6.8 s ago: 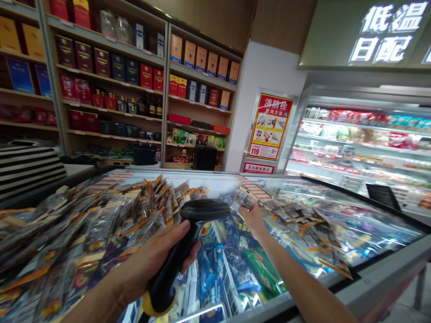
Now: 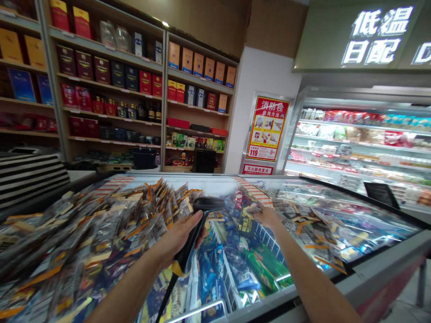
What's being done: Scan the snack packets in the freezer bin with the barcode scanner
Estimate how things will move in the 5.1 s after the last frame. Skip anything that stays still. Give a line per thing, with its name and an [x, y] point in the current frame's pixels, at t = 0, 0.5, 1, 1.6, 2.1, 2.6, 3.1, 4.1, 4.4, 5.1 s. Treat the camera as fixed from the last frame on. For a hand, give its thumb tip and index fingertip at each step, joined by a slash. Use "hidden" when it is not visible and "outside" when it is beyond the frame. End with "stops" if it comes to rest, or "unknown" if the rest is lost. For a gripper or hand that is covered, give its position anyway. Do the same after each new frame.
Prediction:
black and yellow barcode scanner: [197, 225] [199, 228] [205, 233] [206, 233] [197, 224] [196, 223] [205, 231] [220, 239] [222, 241] [224, 239]
clear snack packet with orange trim: [253, 210] [245, 204] [244, 205] [244, 206] [243, 207] [213, 211] hidden hidden hidden hidden
clear snack packet with orange trim: hidden hidden hidden hidden hidden hidden [283, 215] [257, 207] stops
left hand: [204, 212]/[204, 230] [205, 214]/[206, 232] [211, 218]/[214, 236] [213, 221]/[217, 234] [203, 210]/[204, 229] [203, 211]/[203, 228] [213, 218]/[214, 237] [226, 223]/[230, 240] [230, 227]/[232, 244] [231, 223]/[235, 239]
right hand: [255, 214]/[256, 212] [248, 207]/[248, 203] [246, 208]/[246, 204] [247, 207]/[247, 203] [243, 208]/[244, 200] [221, 199]/[221, 198] [280, 219]/[280, 220] [260, 208]/[261, 204] stops

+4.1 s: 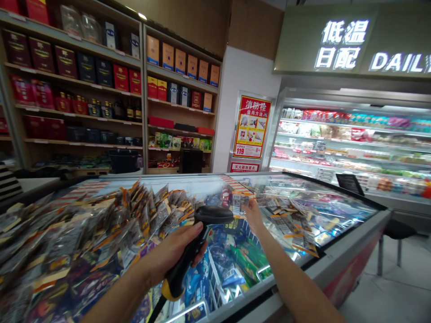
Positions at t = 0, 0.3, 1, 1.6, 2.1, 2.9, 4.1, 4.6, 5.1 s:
black and yellow barcode scanner: [197, 240] [199, 242] [202, 240] [201, 235] [199, 238] [196, 238] [178, 224] [194, 238] [193, 238]
clear snack packet with orange trim: hidden hidden hidden hidden hidden hidden hidden [275, 214] [247, 205]
left hand: [203, 224]/[209, 240] [207, 227]/[210, 244] [209, 223]/[213, 239] [208, 219]/[212, 233] [207, 220]/[213, 235] [203, 220]/[207, 239] [187, 207]/[190, 224] [202, 222]/[204, 238] [204, 220]/[208, 237]

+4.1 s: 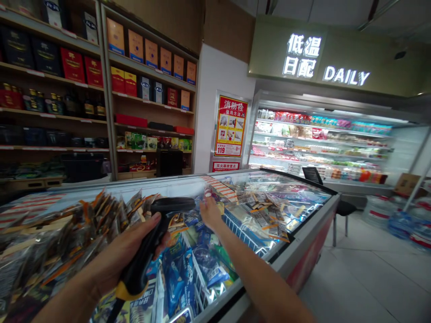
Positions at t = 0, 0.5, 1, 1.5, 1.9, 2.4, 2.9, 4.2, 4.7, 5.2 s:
black and yellow barcode scanner: [155, 235] [173, 247] [173, 248] [175, 247] [168, 242] [170, 242] [147, 232] [163, 239] [162, 242] [166, 243]
clear snack packet with orange trim: hidden [254, 210] [228, 204] [229, 207] [226, 209] [226, 208] [218, 210] hidden hidden hidden
left hand: [165, 216]/[169, 233] [182, 230]/[185, 245] [183, 227]/[188, 243] [185, 228]/[189, 244] [180, 226]/[184, 242] [180, 229]/[183, 249] [160, 214]/[160, 238] [173, 224]/[173, 244] [174, 223]/[176, 241] [177, 225]/[183, 238]

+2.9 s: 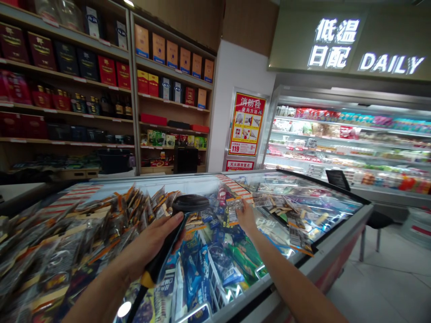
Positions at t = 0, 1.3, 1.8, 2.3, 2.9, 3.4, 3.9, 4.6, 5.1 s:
black and yellow barcode scanner: [175, 229] [188, 237] [188, 240] [192, 241] [190, 240] [190, 239] [182, 234] [173, 229] [191, 244]
clear snack packet with orange trim: hidden [253, 206] [248, 203] [246, 204] [243, 207] [243, 208] [241, 210] [213, 205] hidden
left hand: [186, 213]/[185, 235] [197, 224]/[196, 242] [199, 223]/[200, 240] [201, 226]/[206, 238] [201, 225]/[200, 245] [203, 229]/[200, 248] [194, 223]/[190, 246] [185, 215]/[183, 237] [203, 230]/[202, 250]
right hand: [237, 209]/[238, 199] [252, 211]/[253, 212] [249, 205]/[248, 201] [246, 207]/[245, 202] [244, 209]/[243, 203] [246, 211]/[242, 203] [243, 210]/[241, 200] [218, 202]/[219, 200] [283, 231]/[286, 225]

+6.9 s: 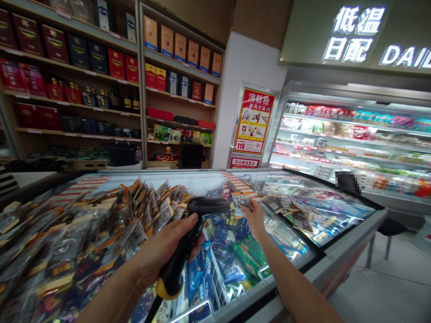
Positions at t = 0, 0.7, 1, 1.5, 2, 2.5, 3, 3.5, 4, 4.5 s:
black and yellow barcode scanner: [190, 235] [178, 223] [171, 219] [183, 229] [191, 236] [190, 238] [191, 240] [193, 239] [196, 242] [183, 226]
clear snack packet with orange trim: [240, 205] [235, 204] [198, 209] hidden hidden hidden hidden hidden hidden hidden
clear snack packet with orange trim: hidden hidden hidden hidden [252, 206] [249, 206] [245, 201] [243, 202] stops
left hand: [198, 215]/[206, 228] [188, 207]/[190, 224] [179, 203]/[183, 221] [192, 210]/[195, 231] [202, 218]/[203, 233] [203, 218]/[204, 235] [203, 219]/[206, 234] [202, 218]/[208, 229] [204, 221]/[210, 236] [192, 209]/[194, 230]
right hand: [242, 206]/[245, 198] [239, 204]/[243, 195] [207, 201]/[212, 197] [253, 197]/[258, 192] [253, 209]/[253, 204] [253, 208]/[256, 206] [248, 206]/[247, 201] [246, 207]/[245, 201] [245, 207]/[244, 201] [243, 205]/[243, 197]

